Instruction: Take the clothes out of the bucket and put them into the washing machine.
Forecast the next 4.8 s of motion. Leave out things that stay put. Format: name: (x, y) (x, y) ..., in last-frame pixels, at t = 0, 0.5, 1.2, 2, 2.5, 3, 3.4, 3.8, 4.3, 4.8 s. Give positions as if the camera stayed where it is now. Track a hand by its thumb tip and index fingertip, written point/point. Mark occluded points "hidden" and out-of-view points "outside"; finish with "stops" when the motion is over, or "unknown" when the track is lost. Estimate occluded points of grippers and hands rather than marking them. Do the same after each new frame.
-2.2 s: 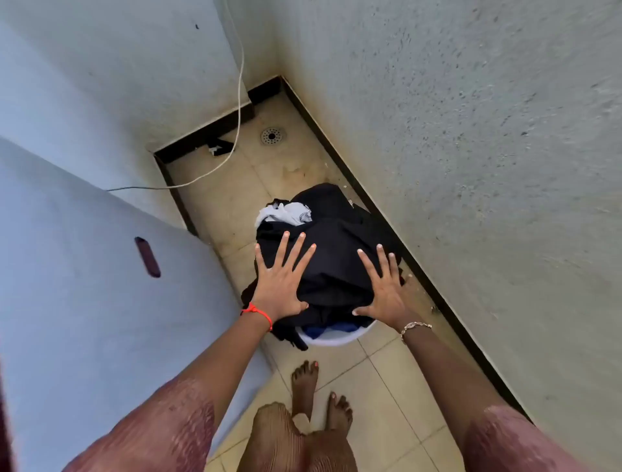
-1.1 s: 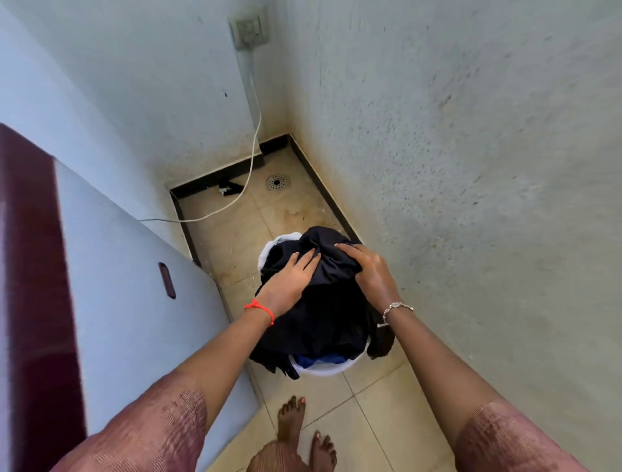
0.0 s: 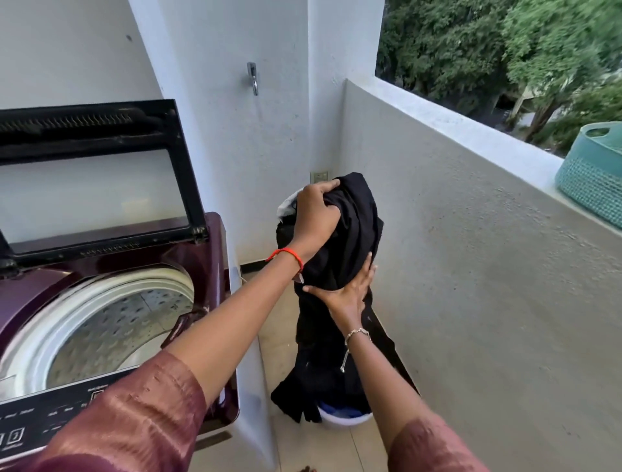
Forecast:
black and white clothes bundle: (335, 248) (329, 249) (270, 240) outside (54, 308) (100, 347) (110, 376) (110, 375) (110, 375) hidden
left hand: (323, 207)/(334, 181) (275, 232)/(286, 202) (209, 242)/(219, 213) outside (36, 308)/(62, 277) (72, 350)/(104, 330) (92, 373)/(119, 346) (114, 308)/(124, 281) (185, 278)/(196, 244) (313, 308)/(327, 276)
right hand: (302, 287)/(368, 252) (384, 278)/(372, 270) (320, 174)/(294, 145) (53, 162)/(23, 124) (124, 281)/(108, 243) (155, 329)/(136, 322) (150, 371)/(136, 352) (142, 316)/(144, 295) (209, 281)/(222, 257) (343, 332)/(360, 311)

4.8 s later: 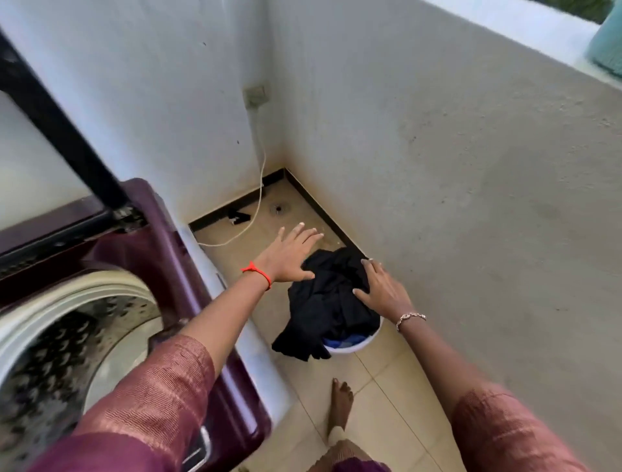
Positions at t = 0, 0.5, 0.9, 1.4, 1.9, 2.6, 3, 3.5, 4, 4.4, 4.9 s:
black garment: (326, 302) (326, 302) (326, 302) (332, 266) (335, 240) (308, 183) (171, 136) hidden outside outside (111, 384)
left hand: (315, 273)/(320, 230) (316, 315)/(304, 272) (314, 334)/(308, 289) (299, 314)/(309, 289) (290, 273)/(299, 250) (238, 185)/(259, 152) (30, 106)/(16, 4) unknown
right hand: (354, 288)/(365, 257) (357, 323)/(358, 282) (354, 322)/(342, 286) (359, 303)/(348, 293) (370, 263)/(354, 253) (377, 176)/(349, 149) (324, 107)/(268, 38) outside outside (67, 351)/(40, 335) (117, 373)/(107, 339)

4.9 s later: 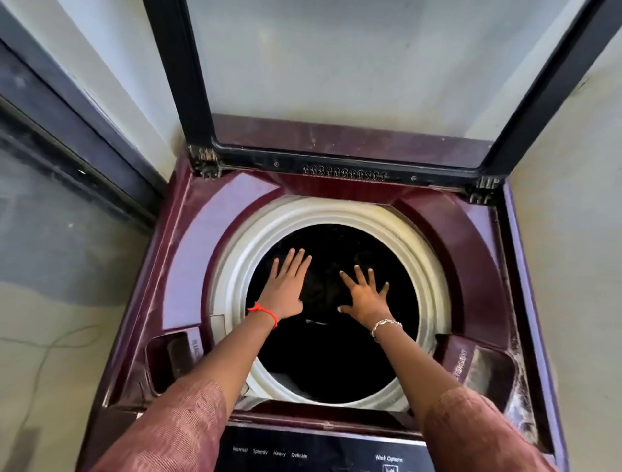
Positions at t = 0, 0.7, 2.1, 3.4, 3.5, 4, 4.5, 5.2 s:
dark blue eyelet curtain: (548, 391) (548, 391) (548, 391) (576, 374) (606, 378) outside outside hidden
left hand: (297, 297)/(307, 251) (441, 273)/(448, 231) (505, 380)/(533, 352) (537, 344)/(568, 349) (558, 346)/(592, 351) outside outside unknown
right hand: (341, 307)/(342, 269) (442, 273)/(459, 235) (515, 407)/(545, 388) (598, 416)/(583, 388) outside/(610, 394) outside outside unknown

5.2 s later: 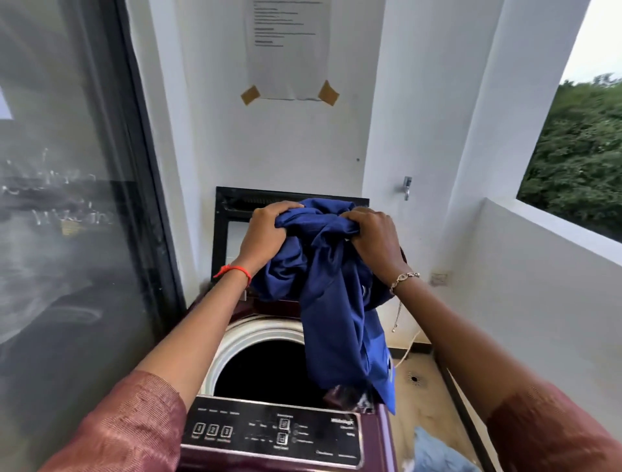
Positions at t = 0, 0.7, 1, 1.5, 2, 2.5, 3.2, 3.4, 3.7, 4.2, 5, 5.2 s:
dark blue eyelet curtain: (326, 277) (263, 333) (261, 371) (264, 402) (270, 394) stops
light blue denim shirt: (439, 454) (439, 454) (439, 454) (439, 454) (439, 454) (439, 454) (439, 454) (439, 454) (472, 464) (500, 445) (547, 335) (534, 310)
left hand: (275, 225)/(300, 208) (234, 304)/(253, 293) (236, 343)/(257, 332) (248, 405)/(262, 368) (321, 355)/(328, 332) (437, 413)/(445, 367) outside outside (433, 470)/outside (442, 444)/(450, 445) (474, 337)/(479, 340) (468, 303)/(468, 306)
right hand: (358, 230)/(341, 219) (290, 324)/(282, 309) (290, 361)/(281, 350) (286, 403)/(287, 383) (332, 352)/(339, 348) (472, 420)/(477, 419) outside outside outside outside (571, 395)/(548, 354) (565, 346)/(544, 309)

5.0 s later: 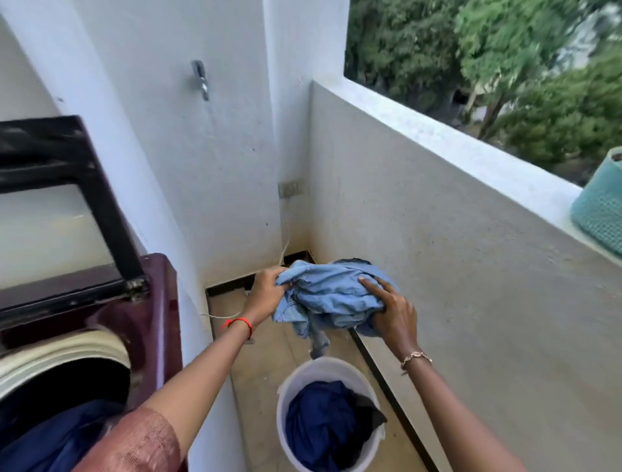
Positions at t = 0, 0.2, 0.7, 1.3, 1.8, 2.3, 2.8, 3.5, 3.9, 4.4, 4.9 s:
light blue denim shirt: (330, 294) (306, 272) (62, 202) outside outside (29, 465) stops
left hand: (284, 287)/(291, 288) (257, 258)/(256, 264) outside outside outside outside/(4, 457) (15, 448)/(32, 417) (222, 420)/(232, 387) (322, 400)/(324, 365) (321, 421)/(323, 376) (297, 421)/(323, 390)
right hand: (379, 316)/(359, 280) (365, 279)/(340, 241) (192, 194)/(120, 115) outside (12, 387)/outside outside/(63, 437) (49, 427)/(64, 396) (264, 413)/(261, 405) (368, 396)/(367, 387) (353, 443)/(362, 408) (314, 442)/(337, 404)

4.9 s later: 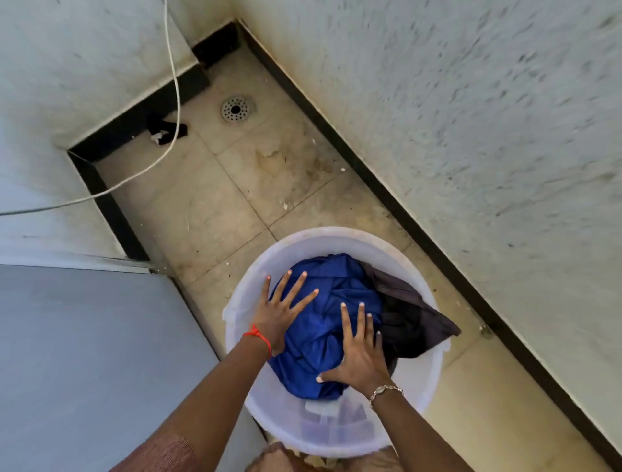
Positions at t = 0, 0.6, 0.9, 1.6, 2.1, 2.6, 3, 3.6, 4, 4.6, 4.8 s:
royal blue curtain: (326, 323) (324, 318) (329, 337) hidden hidden hidden hidden hidden hidden hidden hidden
left hand: (279, 344)/(315, 285) (286, 319)/(323, 287) (281, 345)/(331, 300) unknown
right hand: (315, 375)/(347, 301) (344, 329)/(334, 298) (368, 352)/(347, 313) unknown

